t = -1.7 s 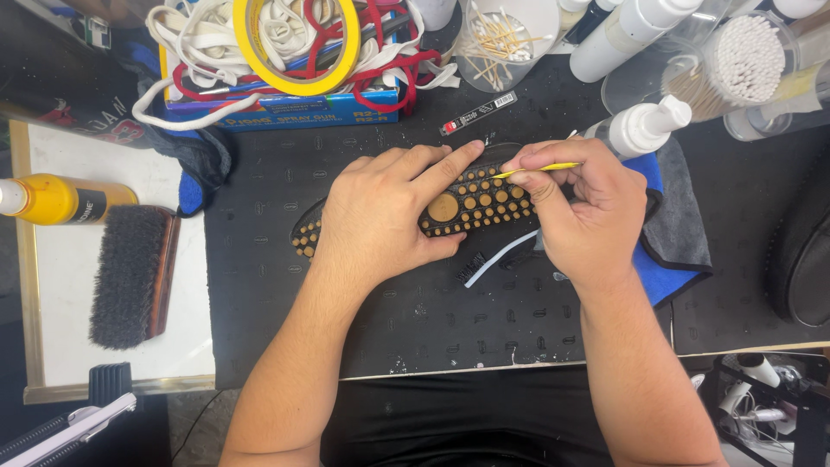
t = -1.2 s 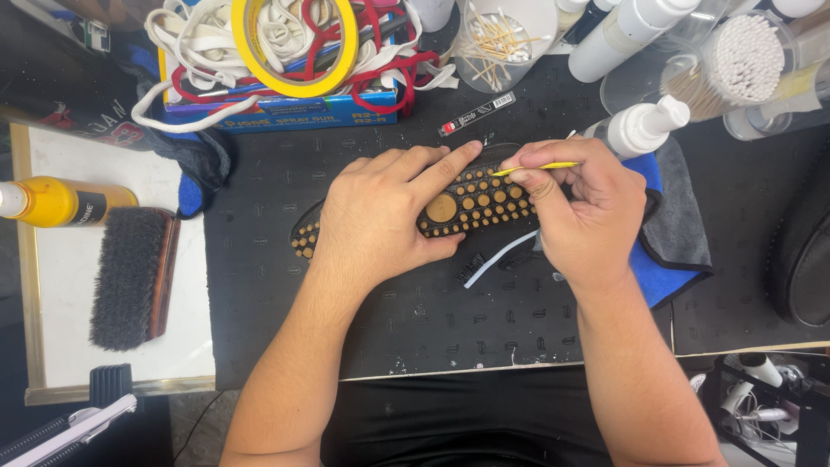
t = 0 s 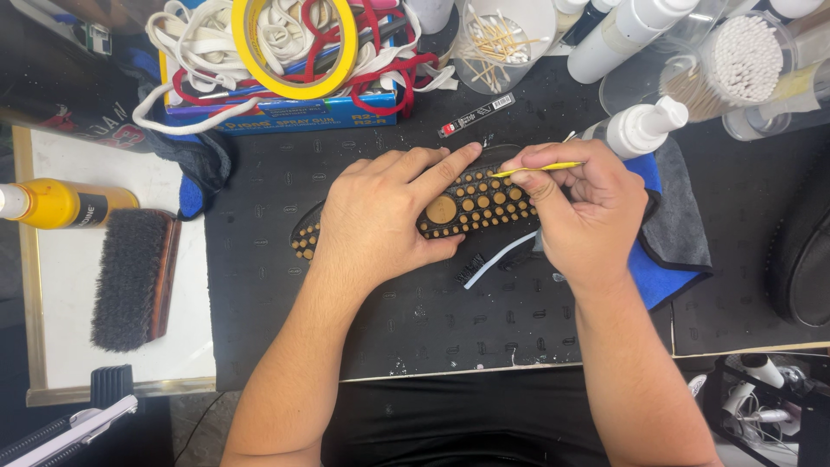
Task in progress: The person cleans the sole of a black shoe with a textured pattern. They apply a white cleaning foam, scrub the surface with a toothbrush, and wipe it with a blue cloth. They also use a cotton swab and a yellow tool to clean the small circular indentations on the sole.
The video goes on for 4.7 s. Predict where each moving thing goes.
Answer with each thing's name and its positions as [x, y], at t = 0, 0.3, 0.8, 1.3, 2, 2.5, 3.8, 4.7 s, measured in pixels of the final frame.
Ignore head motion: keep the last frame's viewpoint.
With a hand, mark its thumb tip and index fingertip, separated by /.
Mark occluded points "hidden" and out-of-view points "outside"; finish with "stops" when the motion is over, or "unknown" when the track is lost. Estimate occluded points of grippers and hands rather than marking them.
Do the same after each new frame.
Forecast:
black shoe with tan studded sole: [449, 208] [449, 206] [448, 206] [449, 206] [450, 207] [448, 204] [449, 204] [481, 193]
yellow pick tool: [547, 167] [545, 169] [555, 167] [555, 173] [553, 173] [548, 179] [549, 173] [638, 214]
left hand: [450, 243]/[476, 142] [453, 243]/[477, 141] [453, 242]/[476, 141] [452, 241]/[478, 140] [452, 242]/[477, 142] [451, 241]/[477, 140] [451, 241]/[474, 140] [444, 262]/[399, 160]
right hand: [523, 165]/[533, 159] [528, 164]/[537, 157] [529, 171]/[539, 158] [527, 173]/[538, 164] [523, 171]/[534, 163] [519, 174]/[534, 169] [519, 174]/[534, 168] [622, 209]/[640, 175]

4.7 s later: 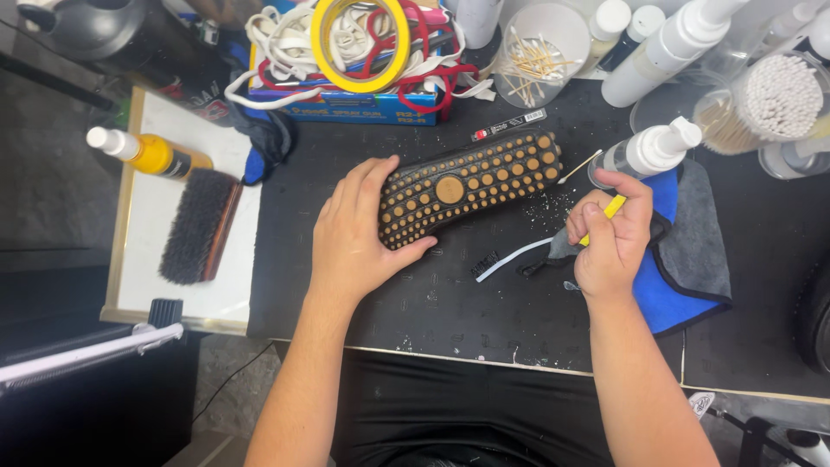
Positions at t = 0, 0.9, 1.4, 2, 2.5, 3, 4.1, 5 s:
black shoe with tan studded sole: [460, 185] [434, 225] [435, 238] [388, 226] [386, 204] [376, 207] [388, 206] [385, 204]
clear foam bottle with white pump: [642, 153] [642, 153] [642, 153] [642, 153] [595, 158] [441, 240] [495, 200] [481, 219]
left hand: [432, 245]/[394, 156] [415, 282]/[418, 275] [409, 284]/[377, 245] [366, 273]/[305, 214] [367, 254]/[303, 192] stops
right hand: [588, 208]/[602, 179] [503, 303]/[520, 249] [527, 293]/[493, 226] [495, 199]/[497, 177] [551, 166]/[607, 120] [428, 247]/[389, 173] [476, 208]/[461, 148] [461, 234]/[455, 172]

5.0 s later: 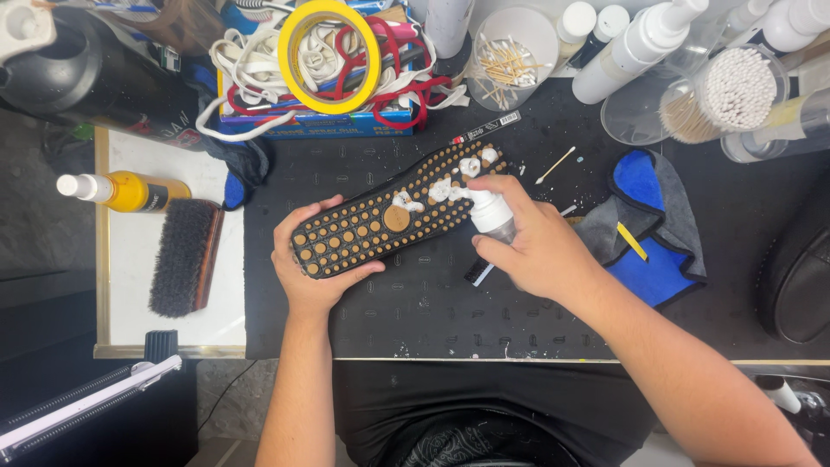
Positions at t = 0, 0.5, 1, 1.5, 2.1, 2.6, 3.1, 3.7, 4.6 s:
clear foam bottle with white pump: [497, 222] [511, 216] [502, 215] [491, 197] [572, 140] [589, 158] stops
pale toothbrush with black bristles: [484, 274] [484, 274] [484, 274] [484, 274] [484, 274] [512, 241] [540, 197] [514, 214] [484, 240]
right hand: [477, 247]/[471, 182] [489, 236]/[490, 170] [494, 242]/[481, 174] [479, 227]/[457, 150] [552, 164]/[611, 82] [514, 261]/[513, 241] [527, 211]/[527, 189] [504, 237]/[508, 226] [488, 244]/[487, 234]

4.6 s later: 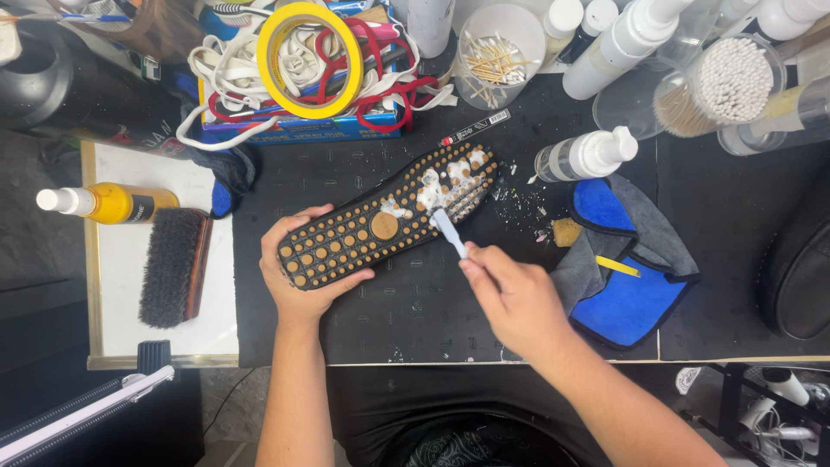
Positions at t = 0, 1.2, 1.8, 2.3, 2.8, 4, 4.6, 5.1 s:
black shoe with tan studded sole: [385, 221] [384, 215] [385, 213] [391, 226] [394, 233] stops
pale toothbrush with black bristles: [463, 252] [496, 217] [472, 245] [522, 210] [500, 214] [463, 232] [466, 226] [476, 221]
left hand: [375, 273]/[303, 217] [376, 269]/[303, 216] [376, 268]/[303, 216] [376, 282]/[312, 223] [376, 282]/[321, 237] [367, 274]/[328, 245] stops
right hand: [478, 248]/[478, 237] [490, 241]/[489, 235] [475, 252]/[477, 236] [515, 231]/[514, 230] [506, 218]/[502, 218] [480, 236]/[477, 227] [481, 230]/[478, 219] [480, 242]/[478, 232]

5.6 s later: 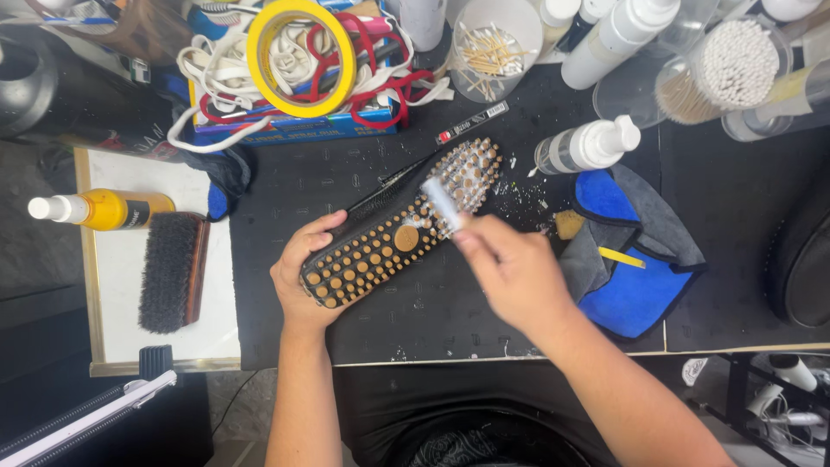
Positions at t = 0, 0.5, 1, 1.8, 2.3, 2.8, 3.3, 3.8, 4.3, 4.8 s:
pale toothbrush with black bristles: [458, 226] [487, 205] [469, 211] [521, 185] [518, 181] [518, 198] [523, 205] [475, 242] [484, 235] [510, 219]
left hand: [381, 281]/[330, 238] [375, 282]/[330, 240] [379, 287]/[334, 244] [386, 281]/[343, 254] [384, 284]/[335, 239] [373, 285]/[327, 238] [376, 283]/[319, 228] [374, 278]/[317, 221] [370, 276]/[313, 217] [371, 273]/[311, 213]
right hand: [471, 238]/[467, 222] [479, 227]/[479, 219] [498, 237]/[478, 204] [512, 205]/[507, 184] [523, 203]/[524, 186] [524, 220]/[523, 207] [521, 227]/[520, 213] [488, 251]/[484, 237] [494, 250]/[490, 237] [509, 241]/[507, 227]

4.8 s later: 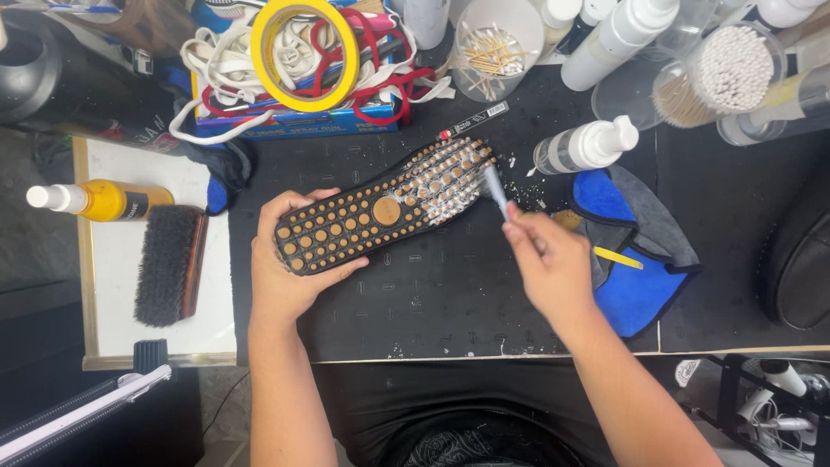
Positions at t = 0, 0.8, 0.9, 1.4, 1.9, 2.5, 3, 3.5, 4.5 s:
black shoe with tan studded sole: [385, 209] [394, 225] [395, 223] [394, 226] [396, 226] [395, 220] [396, 223] [392, 218] [395, 208]
pale toothbrush with black bristles: [507, 213] [482, 199] [452, 221] [477, 194] [472, 200] [513, 179] [518, 180] [516, 177] [470, 241]
left hand: [369, 263]/[311, 201] [364, 262]/[319, 219] [364, 258]/[320, 221] [366, 262]/[321, 227] [367, 260]/[325, 230] [370, 260]/[324, 223] [367, 269]/[323, 219] [369, 268]/[319, 212] [377, 262]/[323, 202]
right hand: [506, 234]/[505, 221] [486, 225]/[483, 210] [475, 234]/[470, 219] [476, 220]/[471, 201] [475, 220]/[471, 199] [520, 198]/[519, 188] [522, 198]/[524, 183] [518, 198]/[516, 190] [491, 250]/[484, 239]

